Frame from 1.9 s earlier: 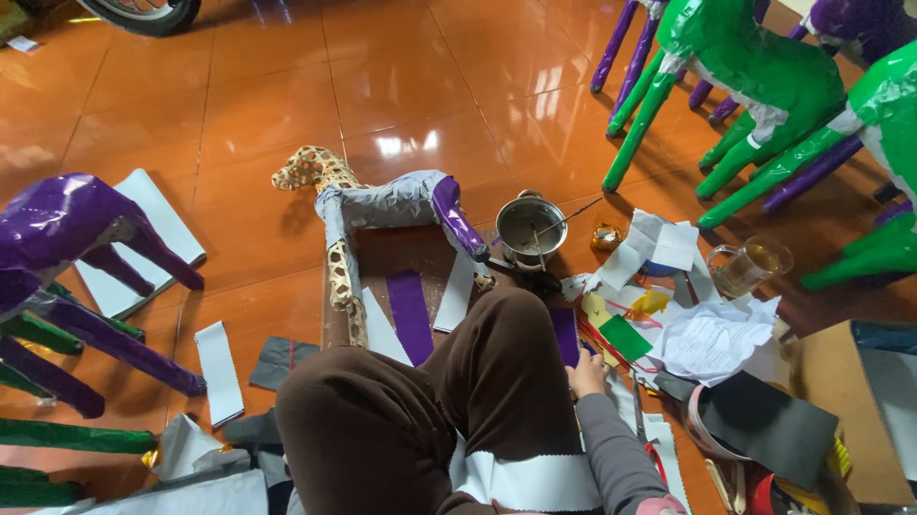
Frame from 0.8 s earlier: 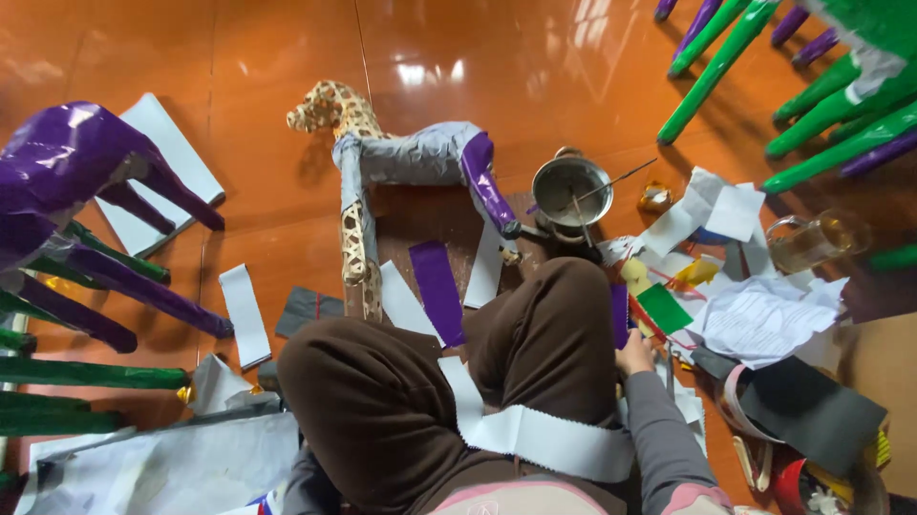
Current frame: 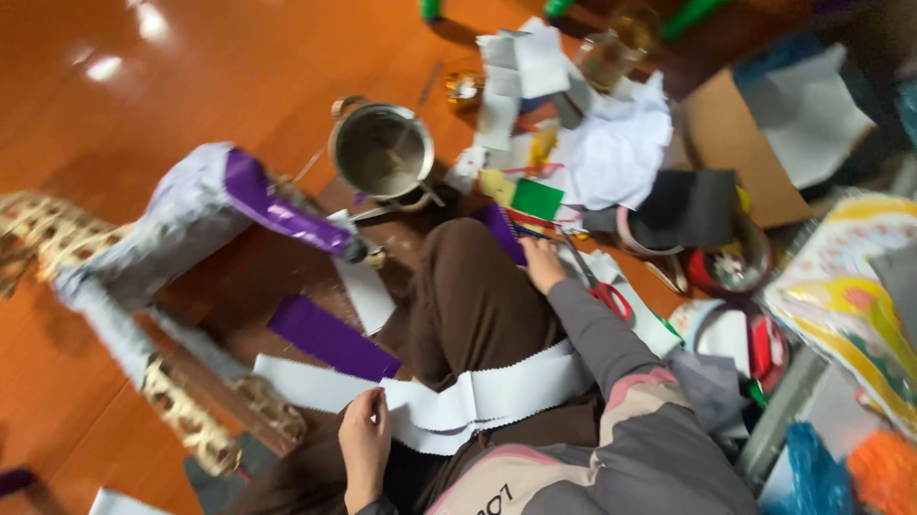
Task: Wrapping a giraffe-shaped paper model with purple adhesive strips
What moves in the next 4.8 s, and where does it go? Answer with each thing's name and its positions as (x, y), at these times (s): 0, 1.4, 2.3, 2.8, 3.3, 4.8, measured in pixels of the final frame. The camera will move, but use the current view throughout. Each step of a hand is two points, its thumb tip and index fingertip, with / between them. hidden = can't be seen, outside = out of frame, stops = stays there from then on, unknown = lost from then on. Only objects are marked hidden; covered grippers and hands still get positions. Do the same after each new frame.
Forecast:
black paper sheet: (685, 209) (341, 322) (422, 468) (429, 419) (422, 457) (392, 346)
left hand: (376, 402)/(378, 394) (335, 374)/(335, 351) outside/(365, 506) (356, 494)/(366, 469) outside outside
right hand: (531, 261)/(520, 242) (385, 431)/(389, 429) (345, 508)/(319, 507) (350, 491)/(358, 483) (346, 484)/(341, 491) (365, 339)/(372, 343)

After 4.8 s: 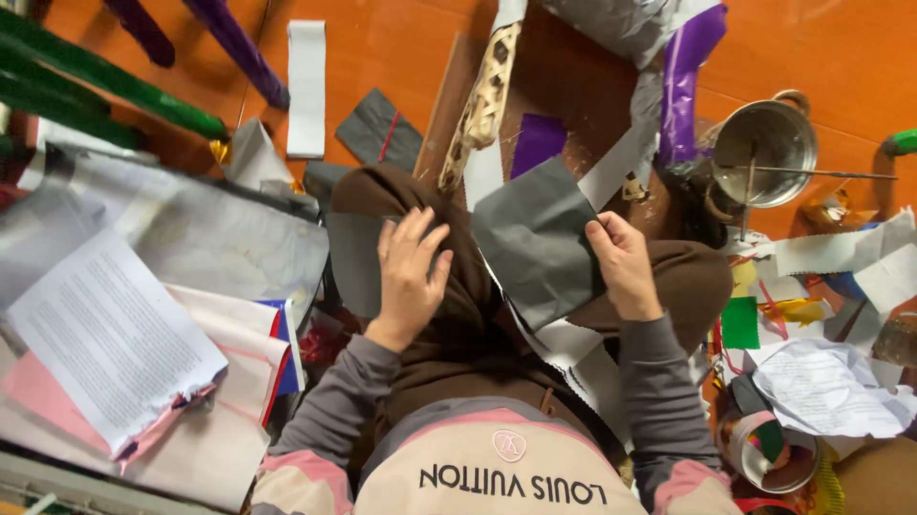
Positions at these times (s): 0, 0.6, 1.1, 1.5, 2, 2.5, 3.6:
black paper sheet: (539, 243) (554, 223) (535, 321) (535, 355) (507, 338) (526, 330) (484, 313)
black paper piece: (358, 260) (390, 282) stops
left hand: (450, 251)/(449, 228) (518, 293)/(513, 283) (538, 265)/(527, 257) (533, 276)/(521, 274) (510, 258)/(518, 257) (525, 260)/(516, 260) (401, 281)/(385, 284)
right hand: (591, 224)/(585, 231) (590, 222)/(579, 234) (560, 252)/(544, 211) (558, 247)/(527, 219) (556, 272)/(546, 247) (549, 260)/(539, 244) (521, 247)/(521, 254)

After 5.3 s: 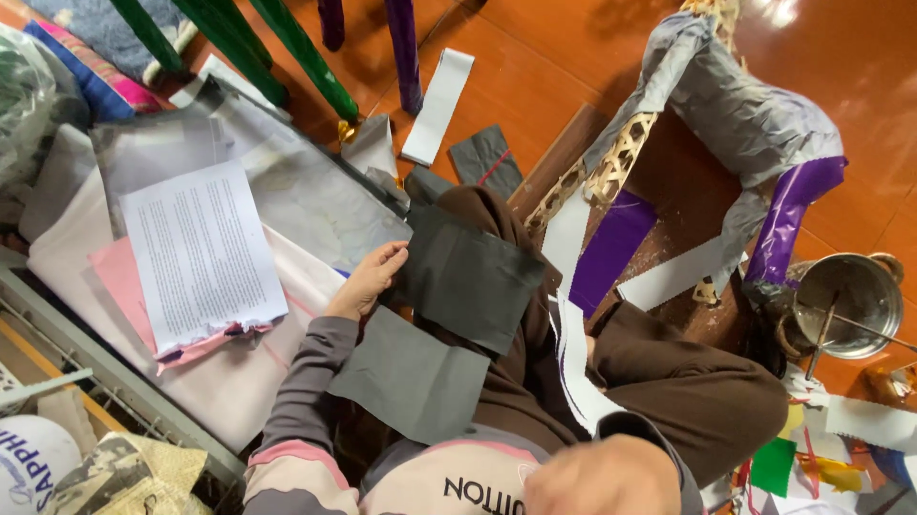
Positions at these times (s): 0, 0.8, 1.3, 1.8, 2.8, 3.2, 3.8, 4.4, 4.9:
giraffe-shaped woven paper model: (731, 114) (731, 114) (731, 114) (731, 114) (731, 114) (731, 114) (731, 114) (739, 98) (725, 106)
black paper sheet: (413, 375) (458, 309) (459, 286) (465, 281) (649, 251) (622, 229) (605, 186) (631, 156) (633, 198)
black paper piece: (470, 279) (457, 252) (485, 354) (508, 229) (407, 204) stops
left hand: (407, 249)/(412, 246) (418, 274)/(418, 259) (432, 281)/(425, 241) (433, 277)/(431, 244) (573, 284)/(580, 269) (589, 244)/(581, 221) (568, 169)/(588, 193) (607, 199)/(589, 173) (654, 187)/(616, 175)
right hand: outside (524, 265)/(522, 258) (519, 276)/(520, 275) (552, 248)/(556, 253) (687, 275)/(686, 275) (639, 267)/(651, 266) (610, 257)/(615, 211) (643, 176)/(639, 177) (624, 200)/(621, 194)

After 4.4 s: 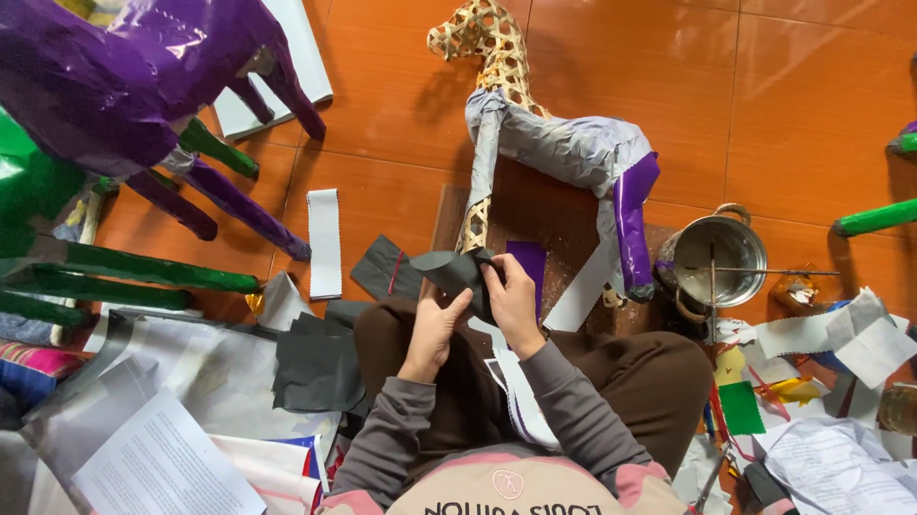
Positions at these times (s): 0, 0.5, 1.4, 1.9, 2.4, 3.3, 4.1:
black paper sheet: (456, 275) (478, 296) (480, 293) (479, 292) (473, 289) (473, 293) (468, 296)
long purple strip with white backing: (523, 401) (523, 401) (523, 401) (523, 401) (511, 394) (507, 380) (544, 338)
long white-backed strip: (516, 406) (516, 406) (516, 406) (516, 406) (517, 413) (524, 412) (590, 421)
left hand: (471, 290)/(452, 267) (503, 263)/(478, 254) (497, 266)/(483, 264) (511, 265)/(490, 262) (496, 275)/(482, 267) (494, 280)/(482, 274) (492, 287)/(475, 278)
right hand: (486, 264)/(485, 264) (491, 274)/(486, 271) (492, 284)/(500, 283) (497, 277)/(494, 254) (500, 384)/(520, 348) (509, 398)/(515, 352) (551, 320)/(547, 324)

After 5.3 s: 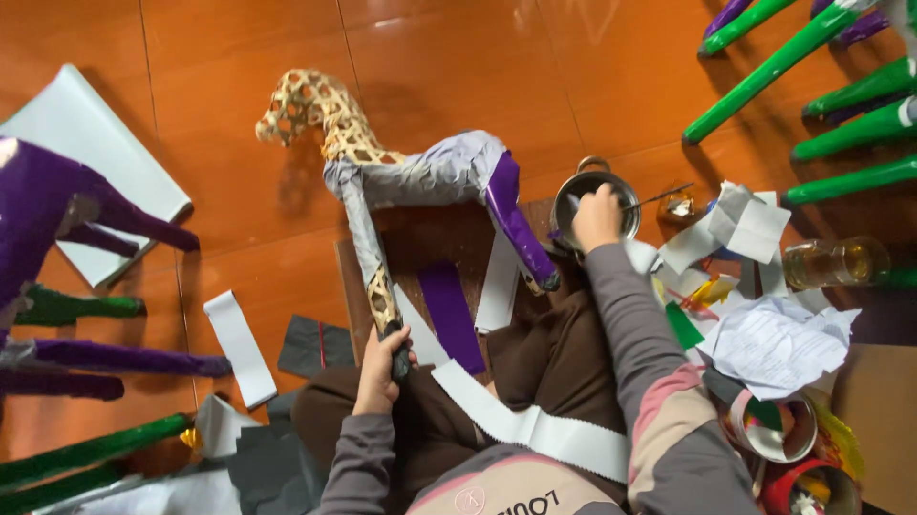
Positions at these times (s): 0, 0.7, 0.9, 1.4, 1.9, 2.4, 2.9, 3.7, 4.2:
giraffe-shaped woven paper model: (407, 180) (397, 186) (400, 188) (390, 207) (390, 206) (396, 198) (404, 195) (397, 198) (393, 200)
black paper sheet: (397, 352) (403, 343) (406, 336) (391, 362) (395, 372) (406, 365) stops
long purple strip with white backing: (609, 232) (549, 244) (538, 326) (411, 352) (423, 348) (429, 344) (426, 335) (420, 328) (368, 352)
left hand: (409, 327)/(396, 326) (379, 313)/(400, 318) (382, 312)/(400, 311) (368, 328)/(383, 329) (367, 358)/(382, 353) (393, 345)/(387, 354) (382, 342)/(378, 342) (411, 338)/(383, 327) (387, 340)/(371, 324)
right hand: (588, 206)/(589, 205) (552, 235)/(541, 204) (463, 281)/(437, 264) (392, 358)/(370, 342) (395, 364)/(374, 348) (430, 353)/(430, 383) (423, 325)/(424, 327) (435, 334)/(432, 353) (378, 328)/(382, 323)

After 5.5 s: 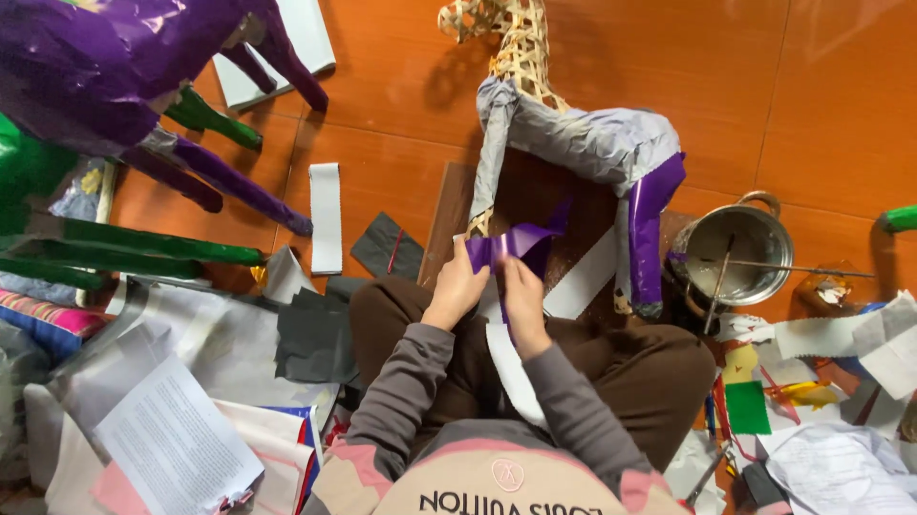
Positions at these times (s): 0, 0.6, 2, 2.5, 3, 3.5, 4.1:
long purple strip with white backing: (509, 249) (441, 211) (454, 230) (499, 118) (498, 208) (463, 206) (506, 175)
left hand: (488, 266)/(465, 238) (430, 195)/(398, 162) (498, 247)/(465, 210) (527, 169)/(536, 123) (488, 216)/(468, 193) (494, 224)/(459, 183) (486, 160)/(455, 130)
right hand: (506, 258)/(497, 255) (467, 219)/(469, 237) (461, 205)/(474, 221) (467, 222)/(497, 196) (502, 216)/(495, 233) (473, 180)/(473, 190) (502, 180)/(502, 182)

